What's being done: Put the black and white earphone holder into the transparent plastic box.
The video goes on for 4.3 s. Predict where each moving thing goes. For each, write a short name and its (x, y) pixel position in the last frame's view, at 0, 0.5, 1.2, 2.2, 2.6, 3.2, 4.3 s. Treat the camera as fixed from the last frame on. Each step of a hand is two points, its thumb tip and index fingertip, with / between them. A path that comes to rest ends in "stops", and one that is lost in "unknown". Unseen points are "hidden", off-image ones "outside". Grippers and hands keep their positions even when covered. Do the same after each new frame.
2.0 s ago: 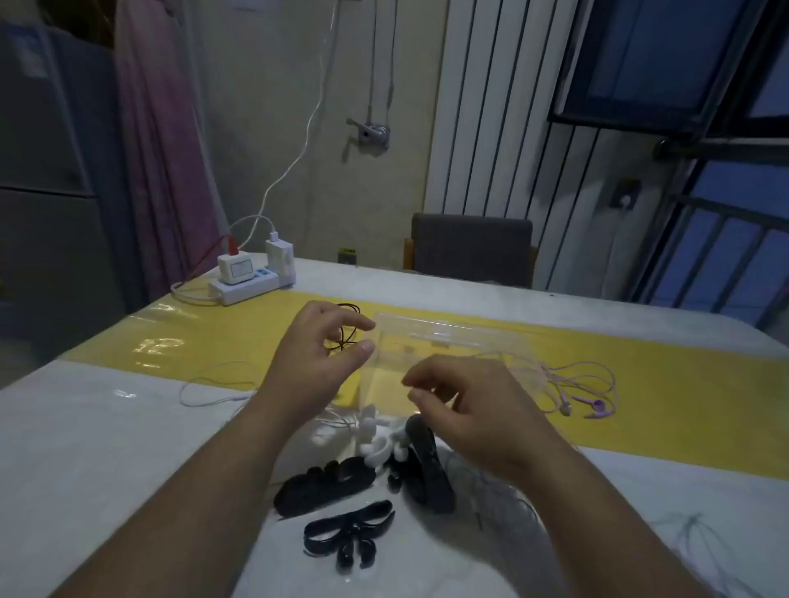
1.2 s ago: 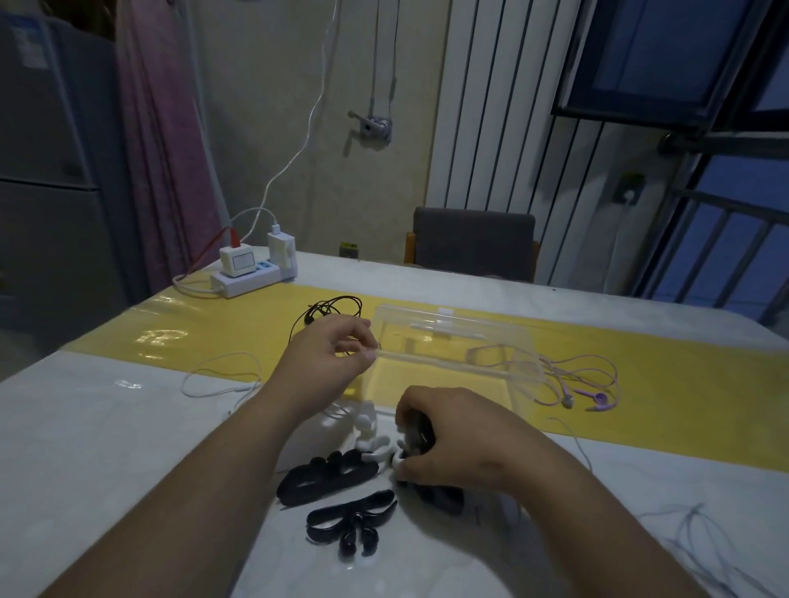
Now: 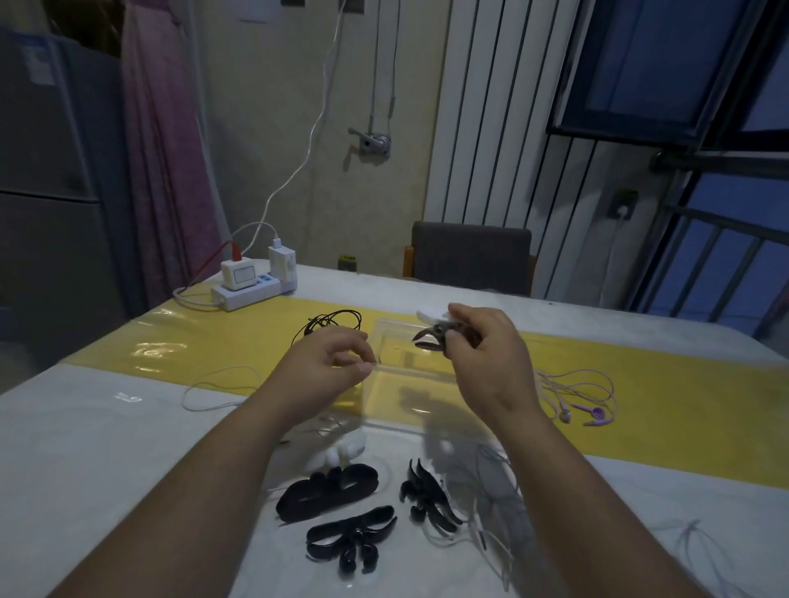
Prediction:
black earphone holder: (444, 335) (419, 403) stops
white earphone holder: (434, 318) (411, 364) stops
black earphone holder: (429, 497) (429, 497) (429, 497) (419, 514) (422, 467) (398, 444) (388, 445)
right hand: (450, 324)/(444, 302) (446, 354)/(424, 346) (396, 469)/(385, 450) (444, 468)/(392, 476) (434, 433)/(416, 434) (390, 444)/(370, 413) (366, 446)/(348, 420)

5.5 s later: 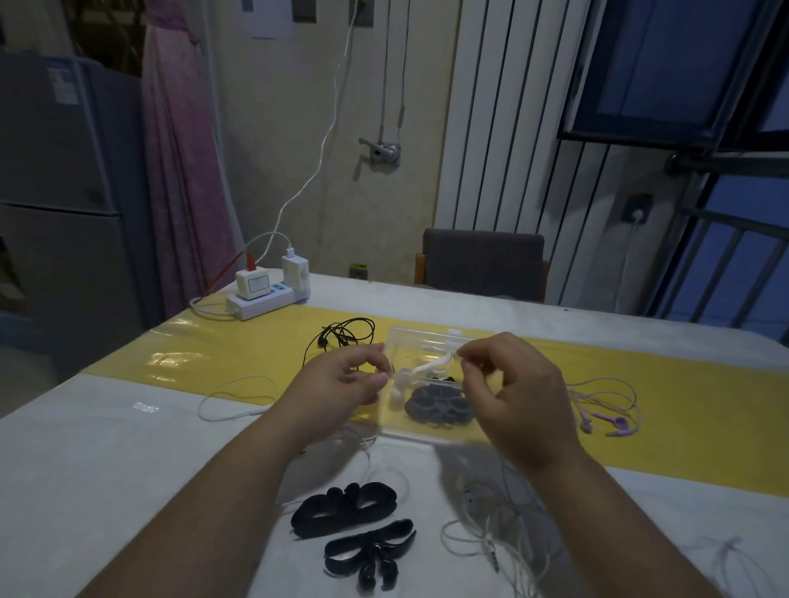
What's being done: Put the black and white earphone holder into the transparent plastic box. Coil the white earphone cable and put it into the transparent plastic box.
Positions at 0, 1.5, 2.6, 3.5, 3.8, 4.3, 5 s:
black earphone holder: (344, 509) (387, 469) (455, 370) stops
black earphone holder: (370, 551) (396, 505) (443, 402) hidden hidden hidden hidden
white wired earphones: (496, 530) (496, 530) (496, 530) (543, 540) (513, 506) (464, 451) (459, 449)
left hand: (385, 375)/(394, 379) (385, 374)/(392, 379) (402, 387)/(399, 374) (478, 498)/(470, 476) (450, 429)/(446, 427) (414, 344)/(413, 350) (418, 338)/(424, 355)
right hand: (470, 361)/(458, 357) (429, 489)/(391, 456) (477, 381)/(475, 376) (500, 379)/(479, 378) (496, 384)/(466, 385) (447, 396)/(451, 403) (505, 368)/(488, 375)

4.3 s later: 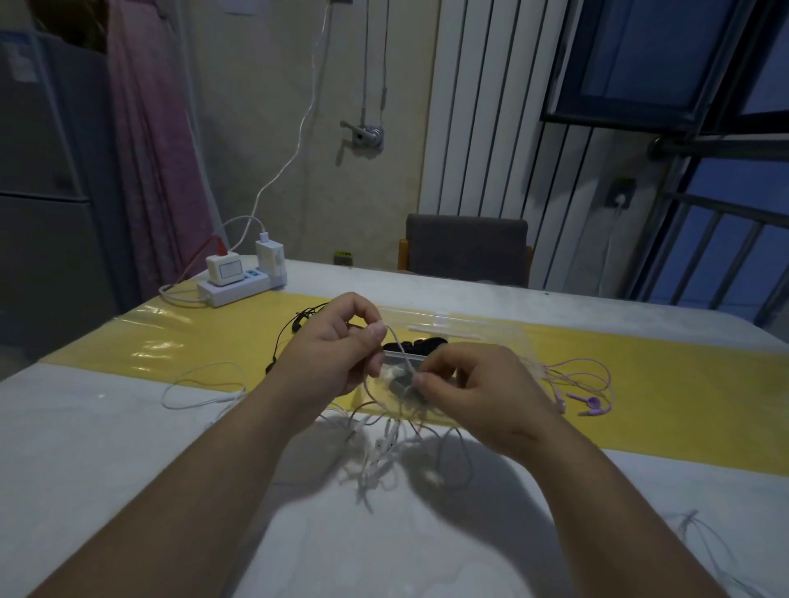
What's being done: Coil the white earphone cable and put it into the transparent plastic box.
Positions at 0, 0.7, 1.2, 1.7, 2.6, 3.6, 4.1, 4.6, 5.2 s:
white wired earphones: (392, 425) (380, 423) (393, 423) (404, 419) (399, 441) (426, 369) (431, 378) (430, 386) (431, 375)
left hand: (380, 326)/(378, 331) (381, 319)/(388, 336) (376, 313)/(388, 329) (351, 295)/(367, 312) (378, 311)/(388, 327) (338, 298)/(345, 295) (419, 340)/(423, 354) (393, 328)/(407, 334) (428, 364)/(421, 365)
right hand: (413, 378)/(417, 384) (469, 347)/(453, 355) (402, 411)/(407, 409) (445, 429)/(445, 432) (439, 418)/(431, 414) (485, 324)/(485, 347) (468, 330)/(482, 358) (471, 346)/(471, 371) (461, 333)/(470, 364)

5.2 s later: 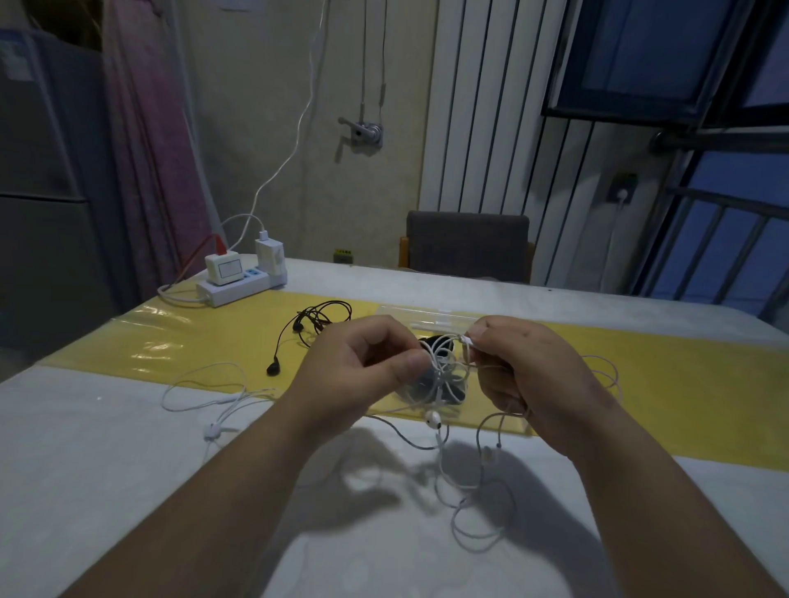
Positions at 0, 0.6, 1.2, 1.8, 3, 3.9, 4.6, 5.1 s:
white wired earphones: (441, 376) (432, 382) (425, 370) (414, 369) (425, 370) (426, 368) (427, 371) (418, 374)
left hand: (434, 363)/(426, 365) (400, 360)/(406, 359) (399, 326)/(399, 336) (386, 314)/(388, 318) (417, 354)/(417, 349) (412, 350)/(403, 344) (419, 351)/(429, 342) (400, 326)/(395, 323)
right hand: (467, 331)/(477, 363) (461, 343)/(476, 373) (462, 337)/(476, 369) (427, 358)/(436, 381) (435, 377)/(439, 380) (449, 344)/(446, 366) (446, 339)/(448, 365) (448, 347)/(445, 368)

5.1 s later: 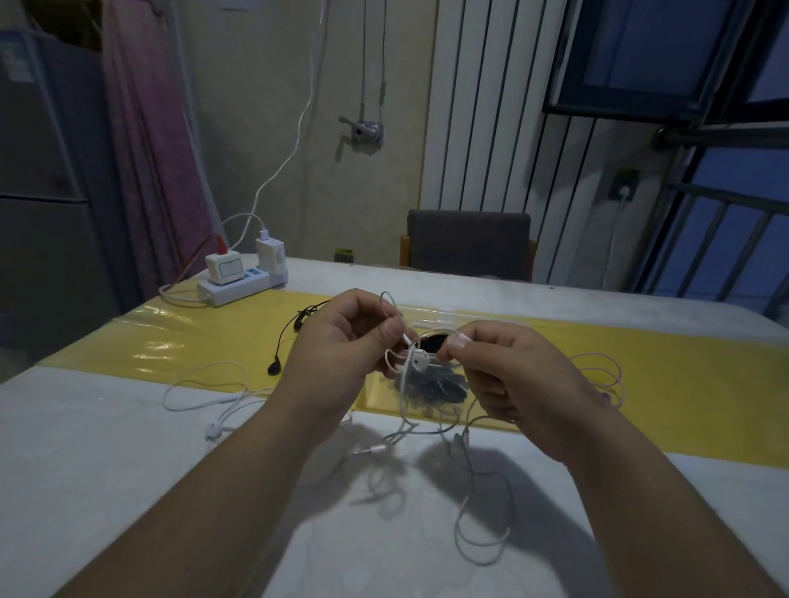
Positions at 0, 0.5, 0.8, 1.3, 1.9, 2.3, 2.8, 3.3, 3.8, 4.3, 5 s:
white wired earphones: (419, 372) (418, 378) (418, 376) (433, 368) (443, 379) (424, 373) (424, 375) (433, 380) (434, 380) (443, 376) (443, 381)
left hand: (402, 324)/(396, 321) (405, 325)/(397, 326) (390, 312)/(390, 313) (374, 352)/(380, 355) (431, 366)/(433, 361) (415, 341)/(414, 342) (406, 336)/(414, 342) (403, 338)/(400, 311) (410, 347)/(415, 312) (409, 341)/(411, 297) (417, 337)/(423, 345)
right hand: (449, 345)/(447, 366) (437, 369)/(421, 363) (443, 359)/(431, 365) (476, 329)/(454, 350) (468, 337)/(454, 358) (440, 367)/(443, 370) (450, 358)/(449, 371) (463, 337)/(460, 369) (427, 376)/(427, 375) (457, 339)/(454, 349) (447, 341)/(446, 349)

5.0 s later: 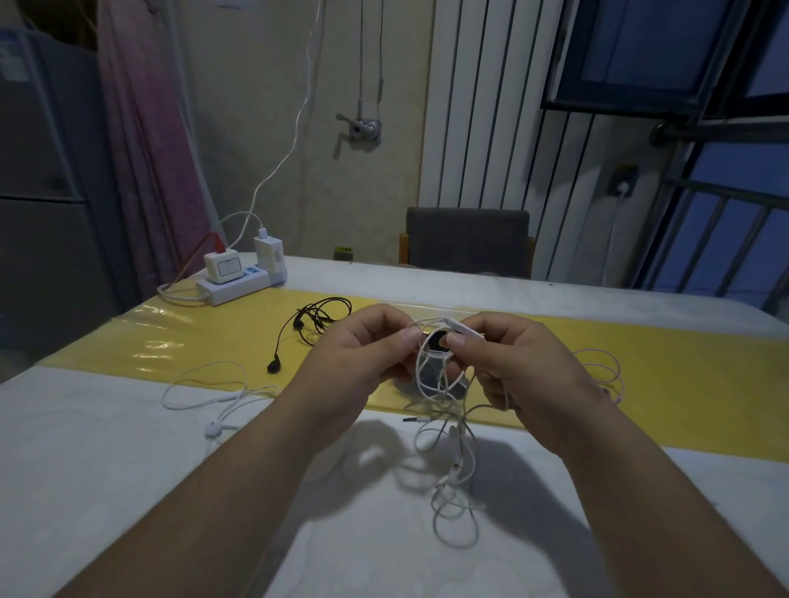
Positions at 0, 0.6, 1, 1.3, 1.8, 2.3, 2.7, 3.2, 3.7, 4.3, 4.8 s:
white wired earphones: (443, 377) (435, 380) (432, 376) (434, 383) (453, 378) (454, 383) (483, 386) (484, 372) (485, 370) (483, 389) (458, 375)
left hand: (416, 334)/(422, 342) (408, 335)/(396, 308) (380, 317)/(380, 290) (379, 317)/(385, 296) (435, 381)/(415, 389) (400, 326)/(395, 340) (401, 319)/(400, 341) (427, 389)/(411, 407) (433, 378)/(414, 394) (440, 407)/(457, 403) (393, 324)/(398, 340)
right hand: (446, 337)/(445, 346) (444, 349)/(446, 355) (460, 341)/(461, 346) (470, 339)/(465, 347) (510, 299)/(500, 315) (525, 299)/(526, 315) (532, 289)/(529, 309) (559, 266)/(543, 291) (543, 276)/(533, 304) (483, 305)/(484, 334) (473, 330)/(476, 351)

